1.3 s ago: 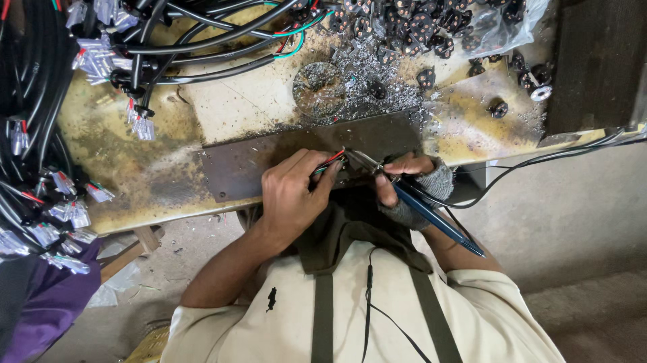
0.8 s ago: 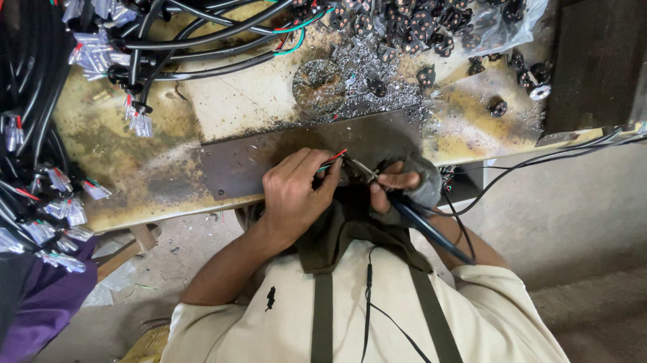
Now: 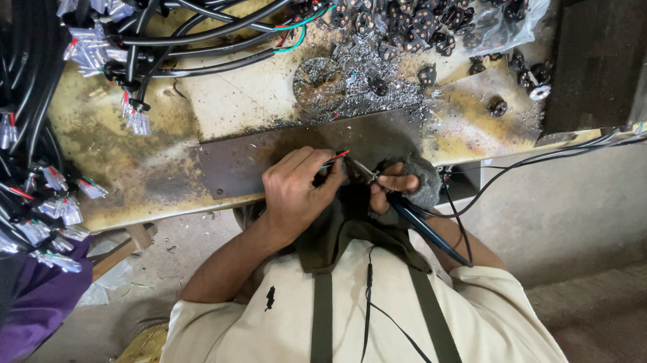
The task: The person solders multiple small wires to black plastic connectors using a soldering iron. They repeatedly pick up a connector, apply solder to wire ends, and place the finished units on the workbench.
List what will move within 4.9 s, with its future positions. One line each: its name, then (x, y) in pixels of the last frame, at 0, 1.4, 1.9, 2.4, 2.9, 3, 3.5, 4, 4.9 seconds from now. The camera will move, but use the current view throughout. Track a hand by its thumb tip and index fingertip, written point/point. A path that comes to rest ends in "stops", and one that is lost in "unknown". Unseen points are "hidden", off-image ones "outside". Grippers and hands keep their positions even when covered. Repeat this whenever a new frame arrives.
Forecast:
blue-handled soldering iron: (406, 210) (408, 209) (403, 214) (403, 215) (389, 199) (390, 198) (408, 206) (411, 207) (386, 192)
right hand: (377, 184)/(389, 179) (385, 180)/(394, 176) (383, 177)/(391, 175) (378, 184)/(388, 182) (369, 184)/(367, 178) (373, 188)/(369, 181) (381, 185)/(390, 176) (387, 185)/(400, 175) (358, 182)/(384, 186)

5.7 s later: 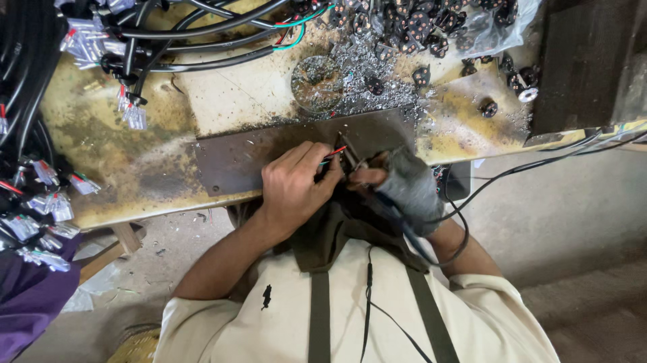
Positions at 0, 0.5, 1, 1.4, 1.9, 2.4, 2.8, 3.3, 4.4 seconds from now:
blue-handled soldering iron: (386, 202) (382, 193) (388, 189) (399, 180) (402, 176) (397, 179) (387, 186) (365, 188) (375, 192)
bunch of short red, green and black wires: (331, 155) (323, 168) (326, 163) (324, 169) (338, 171) (305, 134) (322, 161) (323, 160) hidden
round black connector: (341, 156) (337, 153) (340, 152) (339, 151) (346, 172) (318, 134) (332, 168) (327, 164) (326, 166)
left hand: (334, 159)/(326, 155) (332, 169)/(326, 154) (334, 168)/(331, 153) (337, 165)/(333, 154) (331, 171)/(335, 163) (303, 115)/(295, 122) (320, 137)/(310, 144) (324, 161)/(319, 164) (321, 166)/(314, 164)
right hand: (360, 181)/(360, 174) (339, 173)/(354, 164) (352, 169)/(349, 163) (348, 160)/(375, 152) (345, 161)/(365, 157) (344, 165)/(371, 155) (337, 171)/(366, 156) (328, 173)/(348, 162) (349, 177)/(371, 157)

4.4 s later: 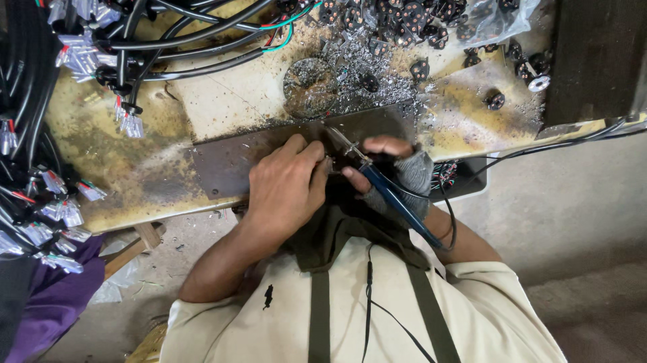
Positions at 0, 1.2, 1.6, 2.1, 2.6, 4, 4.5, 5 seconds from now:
blue-handled soldering iron: (382, 188) (410, 202) (405, 211) (406, 211) (419, 198) (471, 78) (438, 95) (420, 129)
round black connector: (330, 163) (333, 158) (334, 159) (334, 159) (336, 159) (338, 158) stops
clear plastic bag of connectors: (491, 19) (491, 19) (491, 19) (491, 19) (491, 19) (498, 1) (487, 3) outside
left hand: (325, 163)/(317, 161) (330, 162)/(319, 161) (329, 162)/(319, 162) (331, 162)/(319, 161) (329, 162)/(323, 157) (333, 160)/(325, 158) stops
right hand: (355, 173)/(377, 153) (379, 183)/(389, 178) (377, 188)/(389, 182) (376, 188)/(387, 183) (385, 175)/(404, 166) (458, 29)/(472, 22) (427, 52)/(433, 50) (398, 98)/(417, 103)

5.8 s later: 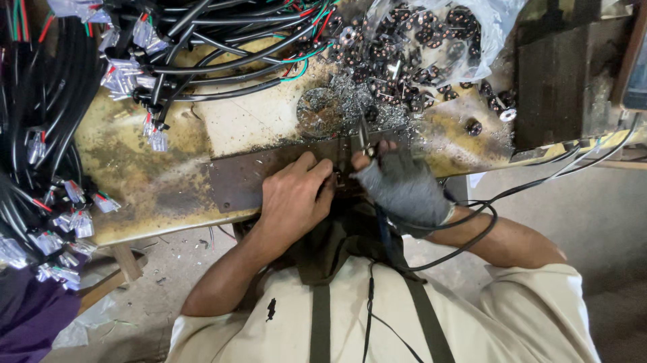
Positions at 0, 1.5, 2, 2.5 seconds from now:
blue-handled soldering iron: (376, 192) (379, 183) (380, 188) (395, 192)
right hand: (373, 174)/(357, 153) (339, 163)/(365, 151) (343, 162)/(369, 154) (359, 171)/(374, 164)

